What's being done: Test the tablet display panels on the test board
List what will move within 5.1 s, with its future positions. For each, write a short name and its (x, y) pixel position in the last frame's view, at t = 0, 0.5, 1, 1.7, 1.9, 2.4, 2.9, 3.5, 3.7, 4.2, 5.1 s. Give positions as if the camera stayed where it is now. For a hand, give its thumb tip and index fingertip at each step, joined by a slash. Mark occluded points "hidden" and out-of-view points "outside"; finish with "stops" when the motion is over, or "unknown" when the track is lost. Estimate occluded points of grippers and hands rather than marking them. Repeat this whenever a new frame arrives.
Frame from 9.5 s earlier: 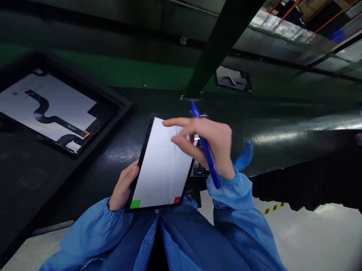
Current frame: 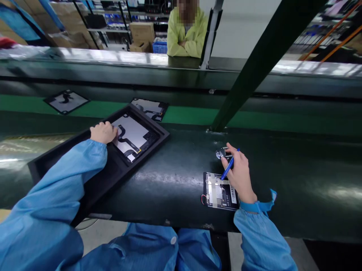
tablet display panel: (130, 137) (122, 128) (151, 182) (173, 177) (173, 176) (172, 176) (174, 180) (181, 180) (182, 183) (183, 176) (185, 171)
blue pen: (229, 166) (229, 165) (209, 207) (200, 221) (199, 219) (206, 213) (195, 171) (225, 203) (229, 201) (190, 210) (231, 195)
left hand: (120, 127)/(116, 124) (115, 124)/(112, 122) (151, 171)/(145, 156) (162, 176)/(159, 157) (162, 178)/(159, 158) (165, 180)/(160, 158) (170, 175)/(173, 166) (196, 203)/(199, 200) (190, 196)/(194, 193) (181, 179)/(180, 173) (193, 181)/(195, 180)
right hand: (222, 158)/(223, 151) (222, 157)/(223, 149) (200, 202)/(200, 189) (175, 197)/(181, 203) (175, 199)/(183, 212) (182, 194)/(190, 206) (180, 168)/(181, 168) (202, 199)/(207, 206) (203, 197)/(208, 195) (177, 216)/(179, 201) (220, 189)/(219, 175)

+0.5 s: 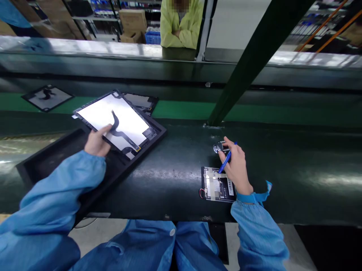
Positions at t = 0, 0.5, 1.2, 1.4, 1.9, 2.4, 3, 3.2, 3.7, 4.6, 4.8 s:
tablet display panel: (116, 124) (153, 176) (170, 172) (169, 172) (169, 172) (172, 176) (179, 176) (181, 178) (182, 170) (184, 165) (183, 164)
blue pen: (227, 159) (207, 200) (199, 214) (198, 212) (204, 206) (193, 166) (224, 196) (227, 194) (189, 203) (229, 188) (227, 188)
left hand: (108, 120)/(106, 118) (148, 168)/(142, 152) (160, 172)/(156, 153) (161, 174)/(157, 154) (163, 176)/(158, 154) (168, 171)/(171, 161) (194, 197)/(197, 194) (188, 190)/(192, 187) (179, 174)/(178, 168) (191, 175)/(194, 174) (195, 178)/(197, 177)
right hand: (219, 151)/(221, 143) (198, 196)/(198, 183) (173, 191)/(180, 197) (174, 194)/(182, 206) (181, 189)/(189, 200) (178, 163)/(179, 164) (201, 193)/(205, 200) (201, 191)/(206, 189) (176, 210)/(177, 196) (218, 182)/(217, 169) (216, 184)/(215, 172)

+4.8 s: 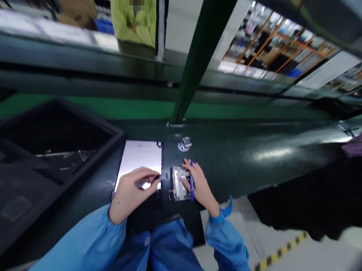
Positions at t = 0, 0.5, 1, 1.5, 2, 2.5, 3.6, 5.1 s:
tablet display panel: (139, 169) (138, 172) (138, 173) (138, 172) (138, 173) (138, 173) (139, 178) (154, 172)
left hand: (157, 180)/(160, 178) (164, 183)/(166, 181) (164, 183)/(165, 182) (165, 183)/(166, 182) (165, 183)/(166, 182) (165, 184)/(167, 182) (164, 185)/(170, 186) (127, 174)/(139, 164)
right hand: (182, 180)/(181, 168) (180, 180)/(180, 169) (179, 181)/(179, 170) (179, 181)/(179, 170) (179, 181)/(180, 170) (179, 181)/(179, 170) (178, 180)/(182, 166) (176, 191)/(181, 159)

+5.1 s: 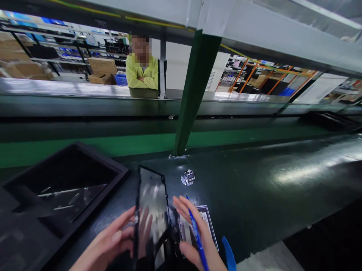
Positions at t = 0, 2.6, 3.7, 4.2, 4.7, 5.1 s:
tablet display panel: (153, 218) hidden (138, 221) (137, 221) (136, 221) (135, 227)
blue pen: (196, 233) (191, 235) (190, 225) (179, 224) (192, 244) (151, 183)
clear protective film: (153, 218) hidden (138, 221) (132, 216) (128, 227) (128, 227)
right hand: (178, 244)/(181, 199) (179, 220)/(175, 214) (177, 205)/(167, 198) (160, 210)/(162, 213) (169, 235)/(175, 237) (132, 180)/(139, 183)

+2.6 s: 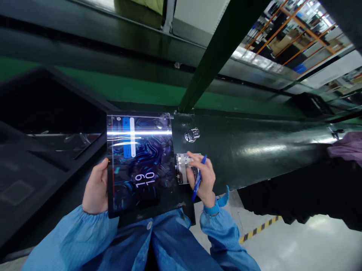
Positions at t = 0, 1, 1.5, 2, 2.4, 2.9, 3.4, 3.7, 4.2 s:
blue pen: (199, 178) (209, 170) (200, 168) (213, 183) (176, 129) (188, 131) (182, 131) stops
clear protective film: hidden (148, 165) (151, 159) (148, 167) (151, 166) (104, 134) (101, 123) (98, 119) (95, 122)
right hand: (188, 168)/(185, 163) (196, 155)/(186, 148) (180, 157)/(182, 159) (191, 176)/(194, 178) (155, 122)/(159, 128) (169, 136)/(173, 106) (174, 125)/(168, 113) stops

